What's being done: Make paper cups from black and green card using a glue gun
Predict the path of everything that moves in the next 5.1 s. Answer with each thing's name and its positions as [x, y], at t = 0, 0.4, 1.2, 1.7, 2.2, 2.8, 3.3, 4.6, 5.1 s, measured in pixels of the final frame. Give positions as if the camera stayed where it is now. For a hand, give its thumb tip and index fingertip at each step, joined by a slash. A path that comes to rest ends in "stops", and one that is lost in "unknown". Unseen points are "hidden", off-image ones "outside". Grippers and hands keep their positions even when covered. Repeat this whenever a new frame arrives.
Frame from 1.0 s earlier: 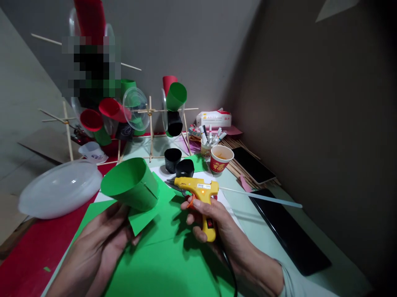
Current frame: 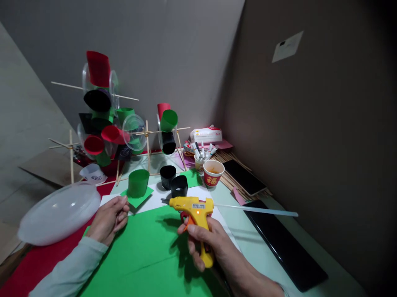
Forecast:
green paper cup on a square card base: [138, 185] [143, 187] [149, 188] [149, 189] [141, 185] stops
yellow glue gun: [195, 210] [187, 222] [181, 231] [187, 223] [188, 222] [190, 217] [195, 213] [206, 219] [206, 213]
left hand: [128, 194]/[128, 201] [132, 190]/[133, 193] [131, 188]/[131, 191] [147, 194]/[146, 192] [136, 187]/[142, 185] [141, 183]/[140, 179] [135, 228]/[134, 221] unknown
right hand: [185, 222]/[182, 228] [177, 244]/[175, 246] [171, 260]/[173, 255] [175, 248]/[174, 249] [176, 251]/[175, 249] [181, 242]/[180, 241] [187, 227]/[182, 226] [205, 259]/[202, 239] [216, 239]/[218, 234]

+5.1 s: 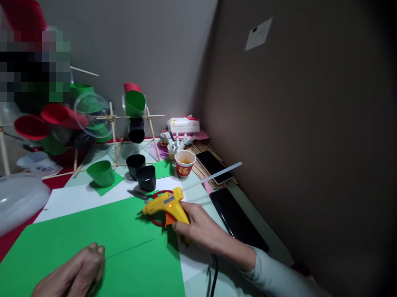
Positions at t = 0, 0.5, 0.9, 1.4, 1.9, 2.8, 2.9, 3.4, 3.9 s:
yellow glue gun: [169, 203] [183, 194] [188, 191] [185, 192] [185, 191] [185, 195] stops
green card strip: [87, 233] [87, 233] [87, 233] [87, 233] [87, 233] [87, 233] [87, 233] [83, 231] [95, 202]
right hand: [175, 227]/[178, 222] [184, 209]/[192, 217] [190, 203]/[202, 214] [186, 202]/[199, 218] [185, 200]/[195, 214] [135, 248]/[131, 246] [129, 249]/[126, 247] [134, 229]/[130, 236] [139, 212]/[131, 211]

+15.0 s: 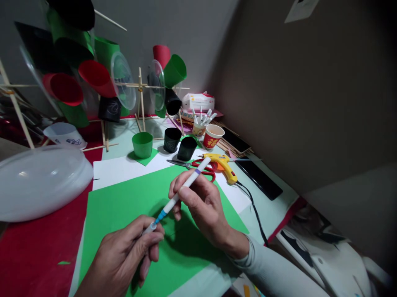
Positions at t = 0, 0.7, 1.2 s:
white marker with blue tip: [181, 191] [169, 199] [170, 211]
white marker cap: [150, 230] [147, 231] [182, 244]
left hand: [159, 227]/[163, 239] [163, 226]/[152, 255] [135, 206]/[138, 198]
right hand: [178, 185]/[178, 190] [157, 204]/[161, 209] [160, 198]/[160, 213]

